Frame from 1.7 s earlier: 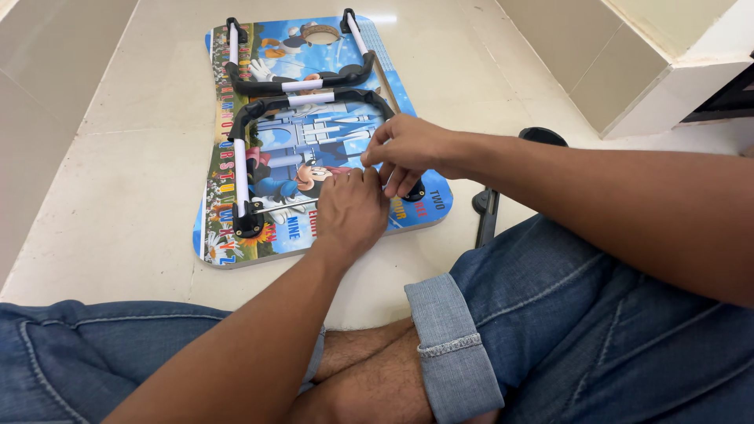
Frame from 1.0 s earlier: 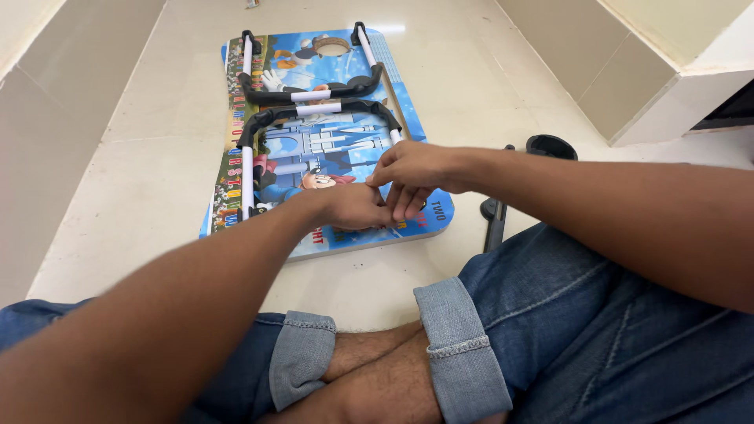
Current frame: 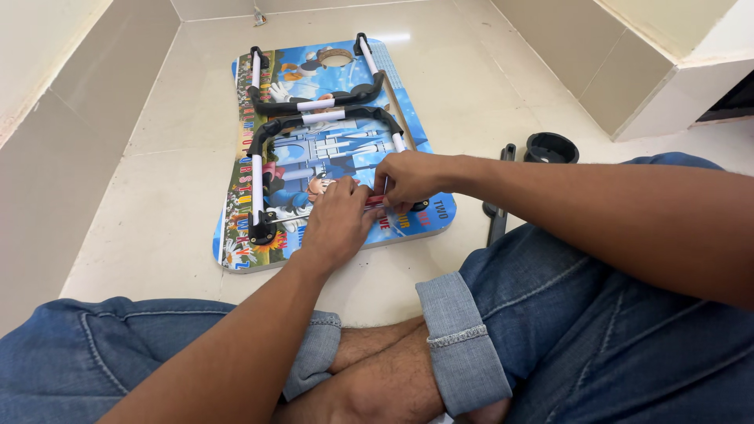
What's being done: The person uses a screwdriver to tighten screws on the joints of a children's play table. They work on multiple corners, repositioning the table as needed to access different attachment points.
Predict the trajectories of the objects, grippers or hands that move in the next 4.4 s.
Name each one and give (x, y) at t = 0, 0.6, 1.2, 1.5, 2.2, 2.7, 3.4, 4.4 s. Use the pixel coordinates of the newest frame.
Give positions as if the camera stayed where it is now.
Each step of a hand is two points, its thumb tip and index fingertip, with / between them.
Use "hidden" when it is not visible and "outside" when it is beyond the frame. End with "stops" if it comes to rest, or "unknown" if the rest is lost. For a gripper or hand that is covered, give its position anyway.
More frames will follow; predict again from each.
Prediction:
left hand: (381, 214)/(366, 196) (373, 212)/(365, 189) (374, 210)/(363, 188) (374, 209)/(364, 187) (375, 208)/(363, 186) (374, 201)/(360, 187) (367, 201)/(361, 197) (359, 199)/(351, 196)
right hand: (389, 204)/(384, 199) (390, 207)/(383, 189) (390, 209)/(379, 189) (390, 207)/(380, 189) (388, 206)/(379, 189) (381, 198)/(375, 188) (370, 190)/(379, 206) (366, 187)/(380, 210)

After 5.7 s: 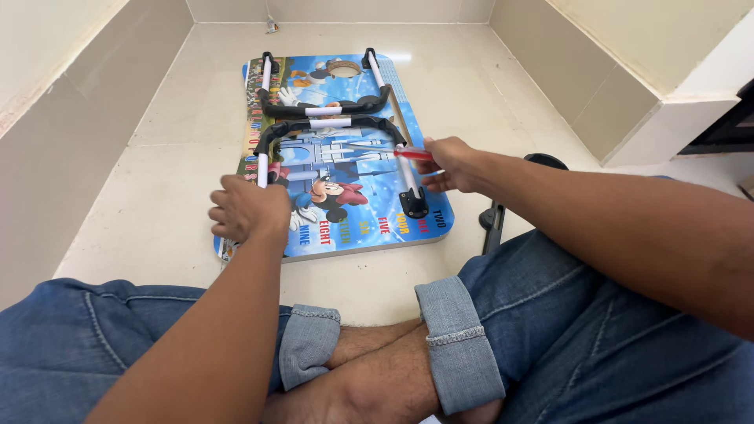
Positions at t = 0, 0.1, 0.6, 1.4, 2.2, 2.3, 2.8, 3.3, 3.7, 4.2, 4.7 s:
blue cartoon folding table: (330, 144) (328, 144) (292, 147) (290, 149) (325, 141) (320, 133) (308, 121) stops
red-handled screwdriver: (395, 153) (392, 159) (355, 168) (363, 178) (377, 198) (371, 187) (365, 230) (362, 228) (359, 230) (356, 233) (360, 227)
left hand: (272, 195)/(241, 188) (278, 200)/(248, 186) (215, 196)/(204, 177) (365, 228)/(344, 185) (366, 236)/(359, 185) (350, 219)/(324, 162) (311, 204)/(292, 175) (332, 204)/(334, 217) (333, 204)/(331, 210) stops
right hand: (425, 140)/(417, 162) (422, 145)/(416, 167) (392, 157)/(377, 182) (387, 193)/(392, 194) (384, 228)/(398, 220) (375, 214)/(391, 207) (386, 251)/(394, 244) (383, 248)/(391, 240) (374, 243)/(379, 247) (363, 240)/(366, 256) (365, 230)/(371, 245)

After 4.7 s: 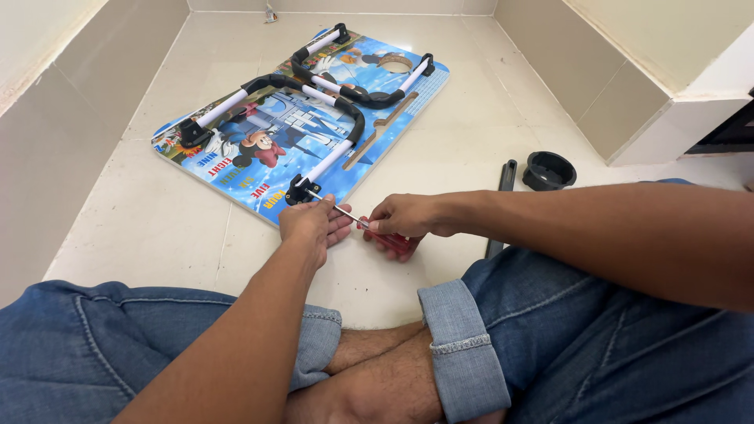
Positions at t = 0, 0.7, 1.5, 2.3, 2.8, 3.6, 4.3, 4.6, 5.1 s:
left hand: (332, 195)/(333, 204) (323, 194)/(329, 201) (323, 192)/(325, 201) (323, 192)/(325, 201) (323, 193)/(325, 201) (323, 193)/(325, 201) (336, 194)/(338, 201) (363, 211)/(361, 210) (366, 205)/(370, 223)
right hand: (366, 225)/(371, 240) (368, 225)/(375, 234) (367, 231)/(377, 235) (366, 241)/(380, 227) (374, 243)/(379, 222) (372, 231)/(377, 228) (369, 217)/(377, 233) (370, 221)/(383, 216) (371, 231)/(379, 220)

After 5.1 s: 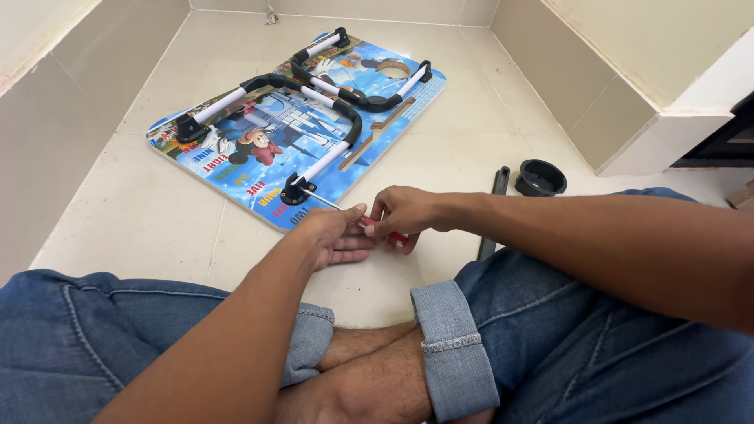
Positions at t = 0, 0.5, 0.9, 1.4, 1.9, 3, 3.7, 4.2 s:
left hand: (364, 207)/(366, 225) (367, 201)/(364, 229) (361, 208)/(375, 220) (365, 201)/(371, 223) (365, 202)/(368, 221) (367, 199)/(365, 224) (366, 202)/(366, 221) (350, 197)/(357, 221)
right hand: (367, 233)/(376, 223) (365, 239)/(370, 213) (367, 223)/(368, 215) (364, 231)/(371, 215) (367, 214)/(370, 210) (363, 235)/(367, 215) (360, 223)/(363, 217) (367, 231)/(370, 213)

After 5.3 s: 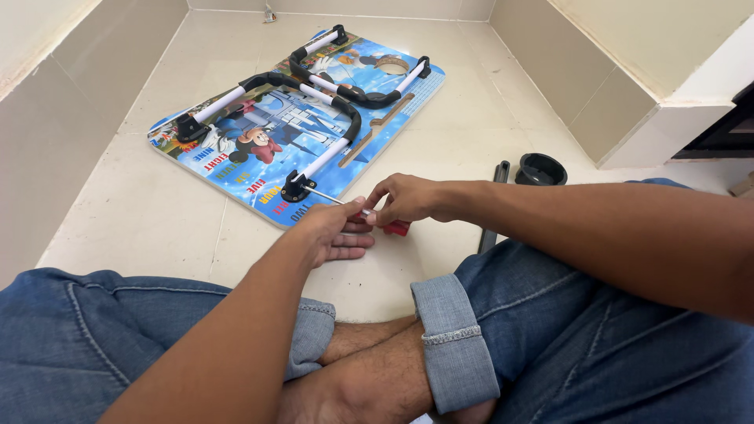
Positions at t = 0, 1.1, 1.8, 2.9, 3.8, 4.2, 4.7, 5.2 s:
left hand: (362, 198)/(369, 219) (295, 183)/(281, 185) (306, 199)/(289, 178) (314, 201)/(289, 180) (311, 200)/(289, 179) (308, 198)/(290, 178) stops
right hand: (368, 224)/(371, 213) (360, 225)/(365, 227) (365, 220)/(370, 221) (361, 221)/(369, 217) (357, 208)/(366, 218) (360, 205)/(363, 221) (357, 206)/(368, 216) (354, 209)/(370, 217)

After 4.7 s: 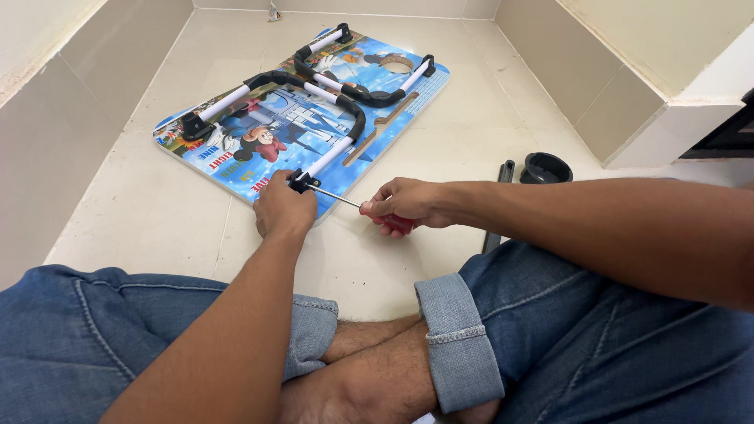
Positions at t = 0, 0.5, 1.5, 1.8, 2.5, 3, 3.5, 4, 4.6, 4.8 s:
blue cartoon folding table: (309, 112) (309, 112) (322, 122) (329, 121) stops
red-handled screwdriver: (363, 208) (362, 208) (399, 130) (379, 143) (373, 140) (359, 156) (367, 156) (362, 166) stops
left hand: (307, 195)/(293, 178) (309, 193)/(290, 177) (329, 200)/(334, 188) (342, 207)/(336, 188) (358, 209)/(345, 174) (356, 207)/(344, 178) (359, 211)/(344, 180) (383, 185)/(357, 171) (378, 169)/(358, 167) (376, 167)/(364, 163)
right hand: (361, 205)/(372, 216) (358, 208)/(373, 217) (400, 104)/(408, 85) (378, 117)/(386, 99) (376, 119)/(362, 89) (353, 149)/(343, 122) (353, 144)/(376, 124) (348, 156)/(341, 133) (357, 143)/(349, 129) (355, 143)/(356, 126)

